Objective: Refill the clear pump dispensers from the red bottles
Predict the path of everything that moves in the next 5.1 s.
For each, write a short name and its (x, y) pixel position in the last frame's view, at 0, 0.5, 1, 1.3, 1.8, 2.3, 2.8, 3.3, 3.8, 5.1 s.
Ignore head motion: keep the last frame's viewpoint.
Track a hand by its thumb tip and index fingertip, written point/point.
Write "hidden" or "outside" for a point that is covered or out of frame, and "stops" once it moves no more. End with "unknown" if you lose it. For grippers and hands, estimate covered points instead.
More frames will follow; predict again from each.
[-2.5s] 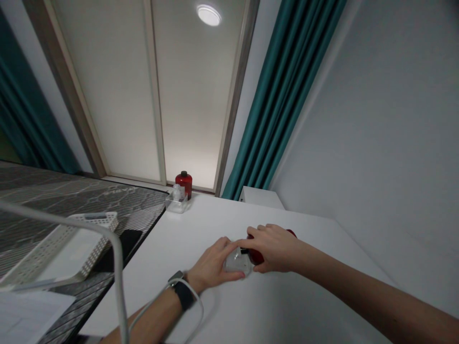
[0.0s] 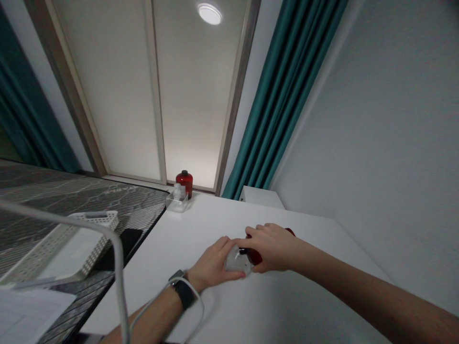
red refill bottle: (260, 251) (261, 251) (268, 250) (269, 251) (271, 249) (255, 215) (250, 211) stops
clear square dispenser bottle: (238, 261) (238, 261) (235, 259) (233, 257) (232, 254) (233, 254) (233, 254) (233, 251) (242, 221) (237, 228)
left hand: (242, 277)/(243, 246) (241, 276)/(243, 247) (234, 280)/(238, 241) (230, 274)/(234, 245) (229, 268)/(232, 242) (229, 268)/(232, 244) (228, 271)/(233, 241) (228, 265)/(232, 241) (238, 230)/(241, 209) (231, 239)/(234, 221)
right hand: (253, 267)/(240, 247) (253, 267)/(241, 247) (253, 262)/(246, 231) (259, 248)/(264, 225) (258, 248)/(263, 228) (244, 213)/(250, 198) (246, 216)/(254, 196) (237, 268)/(238, 234) (245, 235)/(251, 206) (241, 243)/(244, 214)

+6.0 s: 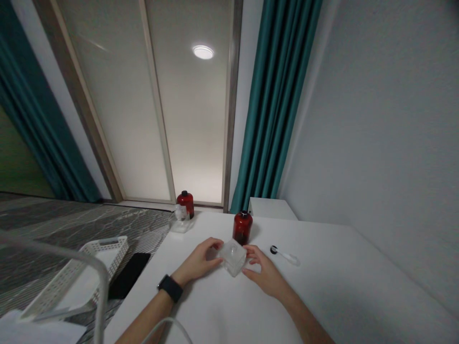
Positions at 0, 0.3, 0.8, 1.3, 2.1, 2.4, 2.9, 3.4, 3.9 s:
white pump head with tube: (288, 257) (288, 257) (288, 257) (295, 259) (296, 257) (275, 245) (260, 246) (253, 246) (241, 244)
left hand: (222, 258)/(224, 246) (225, 259)/(228, 246) (227, 263)/(228, 242) (227, 261)/(229, 242) (227, 261)/(229, 242) (227, 263)/(228, 242) (226, 262)/(228, 239) (229, 257)/(233, 245) (230, 266)/(233, 242)
right hand: (244, 271)/(242, 250) (246, 269)/(242, 259) (255, 263)/(250, 245) (293, 262)/(291, 248) (293, 257)/(293, 254) (275, 248)/(273, 240) (259, 247)/(256, 243) (250, 248)/(249, 235) (237, 244)/(236, 234)

